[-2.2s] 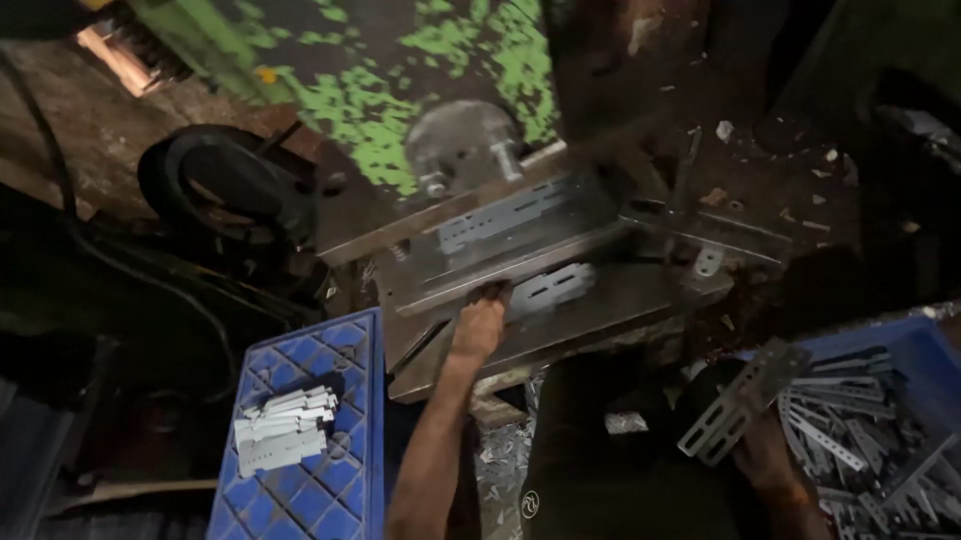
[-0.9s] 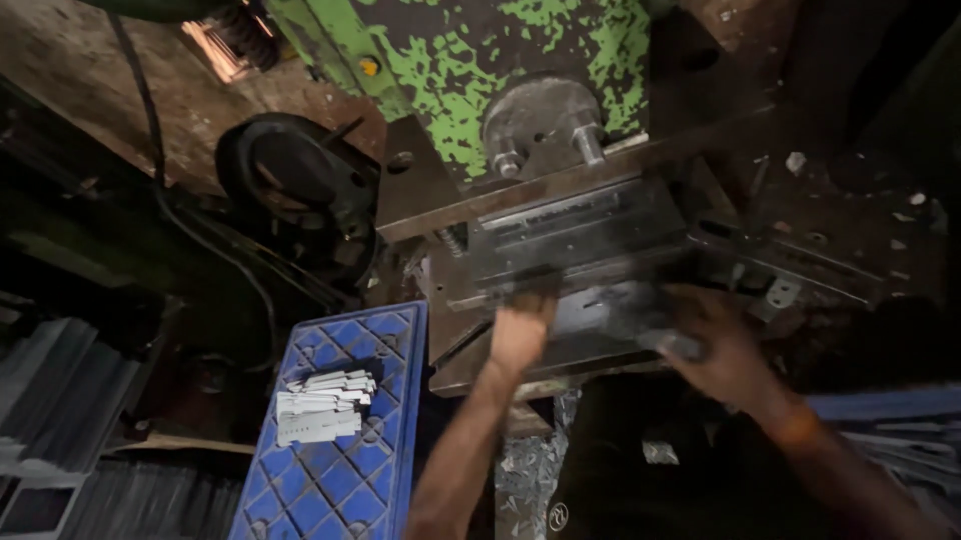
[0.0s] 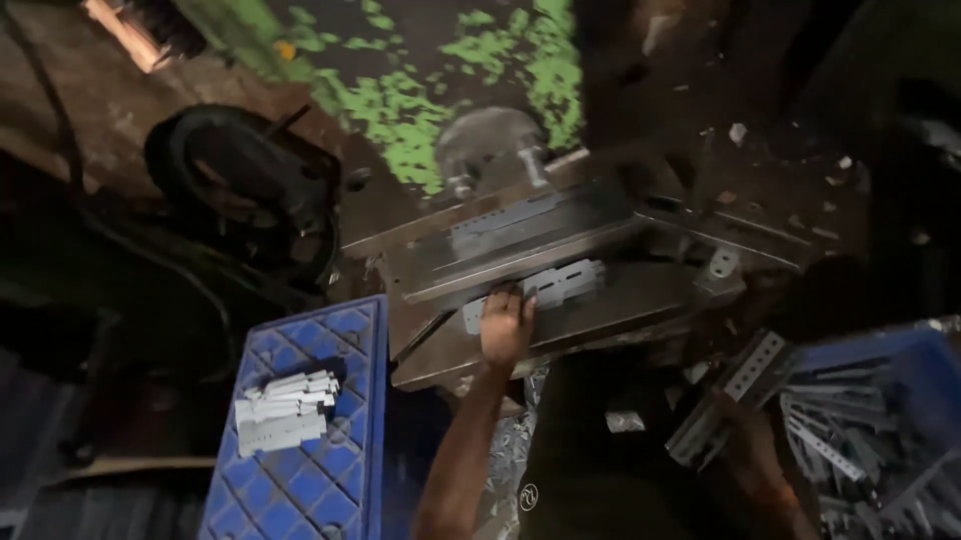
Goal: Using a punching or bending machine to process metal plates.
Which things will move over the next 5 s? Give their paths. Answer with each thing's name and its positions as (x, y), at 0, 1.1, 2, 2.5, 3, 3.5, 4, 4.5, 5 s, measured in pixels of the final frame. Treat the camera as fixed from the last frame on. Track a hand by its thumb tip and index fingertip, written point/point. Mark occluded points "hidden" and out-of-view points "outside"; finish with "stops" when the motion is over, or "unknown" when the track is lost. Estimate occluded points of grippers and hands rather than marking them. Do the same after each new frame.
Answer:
bunch of bent metal brackets: (730, 399) (537, 304) (931, 463) hidden hidden hidden hidden hidden hidden
slotted metal plate: (510, 224) (534, 287) hidden hidden hidden hidden hidden hidden hidden
slotted metal plate: hidden hidden hidden hidden (510, 316) (542, 309) (529, 219) stops
left hand: (532, 300)/(521, 292) (535, 319)/(523, 299) (519, 321)/(525, 316) (558, 326)/(553, 308) (477, 330)/(473, 323) (518, 342)/(526, 308) (520, 246)/(538, 219) (526, 319)/(529, 288) (532, 320)/(538, 303)
right hand: (724, 396)/(719, 393) (563, 313)/(553, 283) (901, 433)/(927, 442) (714, 438)/(726, 426) (712, 441)/(723, 429) (714, 433)/(724, 421) (711, 426)/(724, 414) (701, 421)/(710, 409) (630, 297)/(639, 275)

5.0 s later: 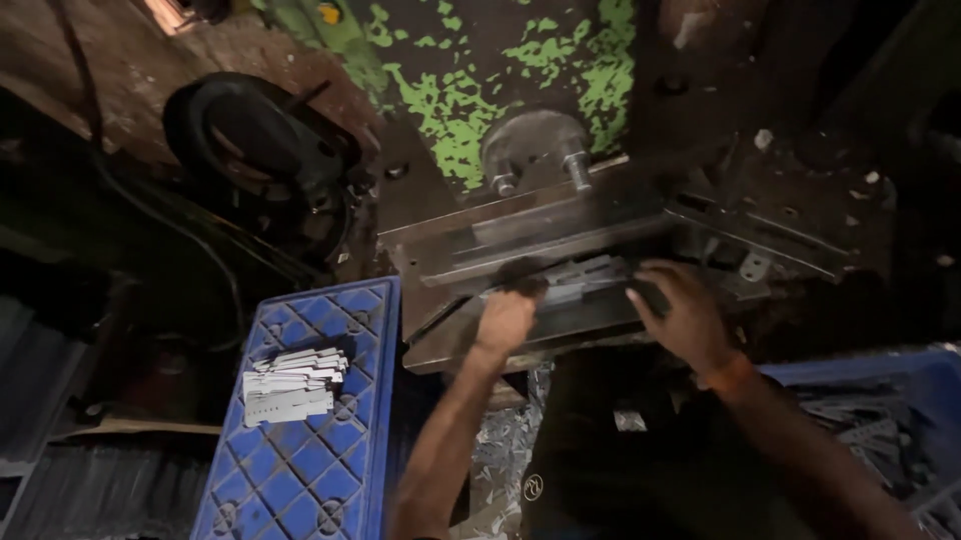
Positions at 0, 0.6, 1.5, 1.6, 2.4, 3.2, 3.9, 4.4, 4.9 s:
slotted metal plate: (533, 222) (552, 247) (726, 431) (725, 435) (770, 441) (728, 439) (593, 318) (552, 310) (756, 457)
slotted metal plate: (553, 280) (550, 296) hidden hidden (561, 229) (548, 227) (548, 227) (550, 297) hidden
slotted metal plate: hidden hidden hidden hidden hidden hidden hidden (549, 335) (544, 224)
right hand: (631, 293)/(641, 272) (567, 264)/(579, 255) (738, 410)/(727, 424) (735, 414)/(726, 429) (764, 422)/(751, 422) (728, 416)/(721, 433) (627, 320)/(621, 297) (594, 316)/(585, 287) (763, 457)/(758, 435)

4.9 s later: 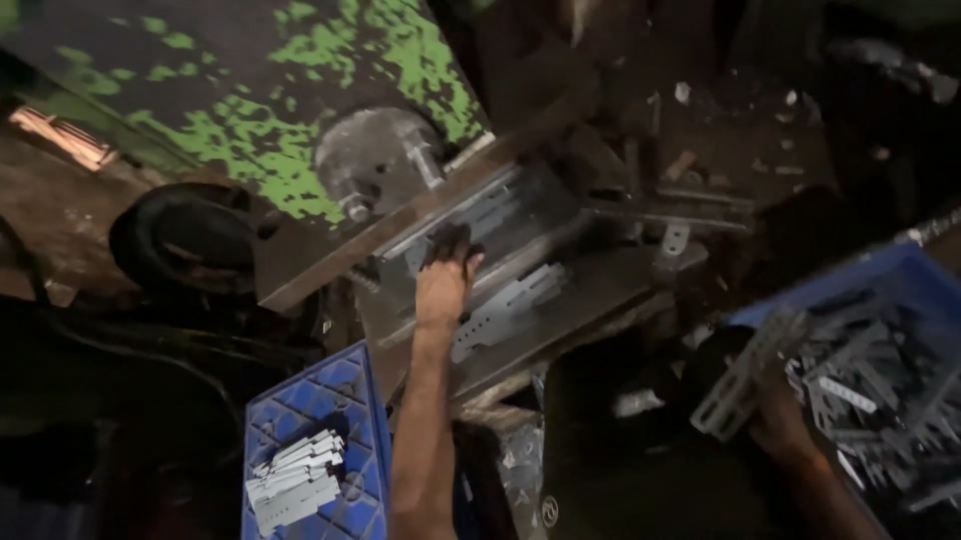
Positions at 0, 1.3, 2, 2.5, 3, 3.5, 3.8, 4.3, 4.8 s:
slotted metal plate: (746, 375) (483, 250) (768, 375) (705, 370) (598, 291) (518, 282) (496, 304) (920, 334) hidden
slotted metal plate: hidden (496, 293) (474, 230) (466, 199) (476, 218) (486, 236) (484, 279) hidden hidden
left hand: (475, 256)/(469, 233) (495, 323)/(497, 301) (470, 254)/(475, 246) unknown
right hand: (748, 374)/(740, 354) (494, 252)/(480, 235) (772, 368)/(756, 357) (695, 358)/(692, 364) (622, 318)/(632, 304) (533, 289)/(529, 267) (517, 295)/(516, 289) (901, 403)/(942, 356) (736, 434)/(762, 395)

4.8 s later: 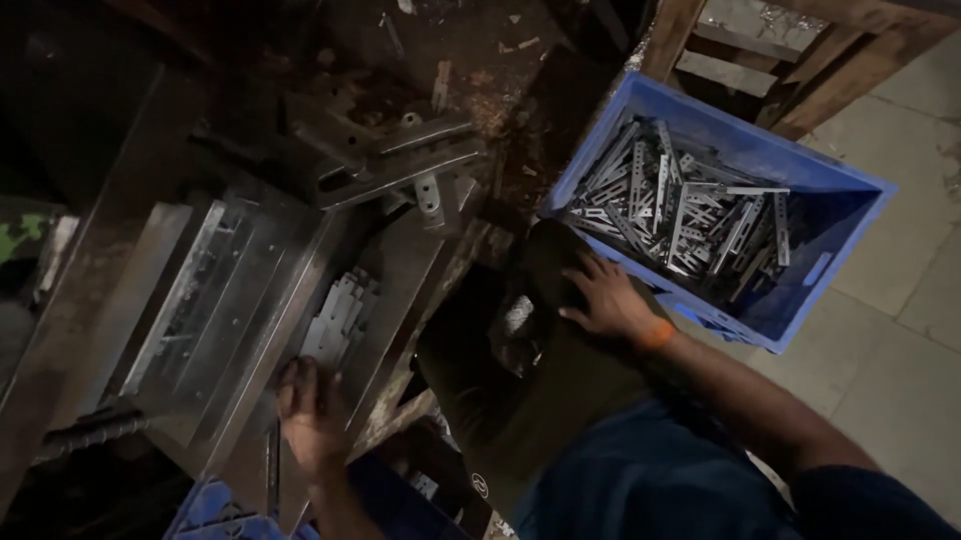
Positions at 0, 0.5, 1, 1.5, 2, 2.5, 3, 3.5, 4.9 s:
slotted metal plate: (323, 342) (341, 322) (232, 292) (226, 296) (230, 298) (224, 274) (211, 297) (236, 290) (397, 258)
slotted metal plate: hidden hidden hidden hidden hidden hidden hidden (325, 332) (247, 360)
left hand: (335, 375)/(310, 359) (335, 380)/(338, 371) (247, 319)/(241, 304) (294, 337)/(220, 327) (245, 350)/(219, 342) (229, 348)/(217, 324) (281, 336)/(230, 320) (335, 380)/(314, 356) (281, 374)/(256, 352)
right hand: (564, 312)/(567, 268) (547, 282)/(545, 235) (545, 284)/(544, 238) (546, 292)/(545, 248) (544, 290)/(546, 246) (542, 279)/(543, 236) (544, 282)/(546, 240) (548, 274)/(549, 232) (402, 294)/(397, 267)

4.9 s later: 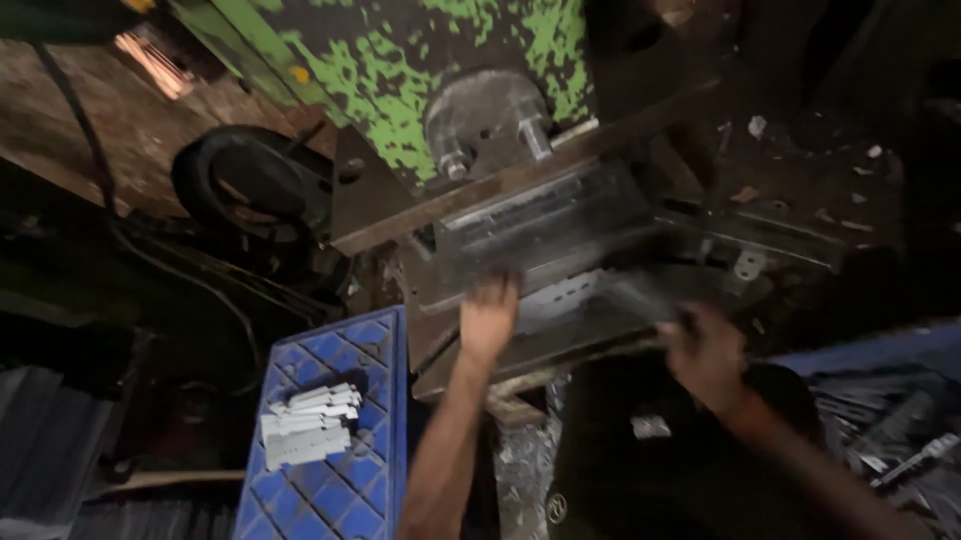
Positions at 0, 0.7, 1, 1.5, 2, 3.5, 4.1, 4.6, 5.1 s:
slotted metal plate: (649, 300) (792, 432) (704, 346) (637, 338) (570, 330) (674, 315) (529, 250) (782, 345) (774, 437)
slotted metal plate: (518, 272) (566, 236) (566, 236) (555, 225) hidden hidden hidden hidden hidden
slotted metal plate: hidden hidden hidden hidden (552, 299) (519, 241) (508, 209) hidden hidden
slotted metal plate: hidden hidden hidden hidden hidden (552, 291) (534, 291) (515, 234) (519, 228)
left hand: (509, 300)/(511, 272) (536, 346)/(528, 315) (482, 337)/(488, 322) unknown
right hand: (668, 325)/(678, 304) (768, 432)/(761, 449) (714, 366)/(723, 362) (552, 286)/(539, 250) (613, 343)/(613, 333) (698, 310)/(699, 280) (542, 254)/(529, 235) (740, 397)/(741, 377) (778, 437)/(754, 422)

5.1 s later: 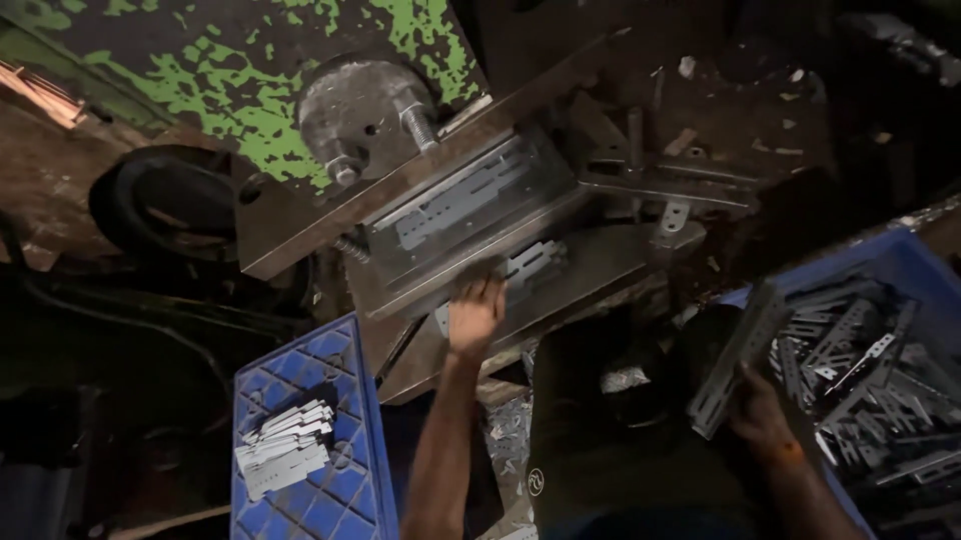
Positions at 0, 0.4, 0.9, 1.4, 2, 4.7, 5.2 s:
slotted metal plate: (739, 360) (725, 274) (519, 255) (529, 314) hidden hidden hidden
slotted metal plate: (463, 199) (463, 199) (515, 242) hidden hidden hidden hidden
left hand: (506, 285)/(499, 274) (493, 287)/(484, 279) (499, 289)/(492, 286) (512, 302)/(502, 291) (496, 320)/(503, 305) unknown
right hand: (740, 361)/(718, 351) (682, 295)/(712, 278) (547, 248)/(532, 224) (574, 302)/(565, 281) (834, 421)/(863, 394) (845, 461)/(815, 407) (796, 411)/(819, 379)

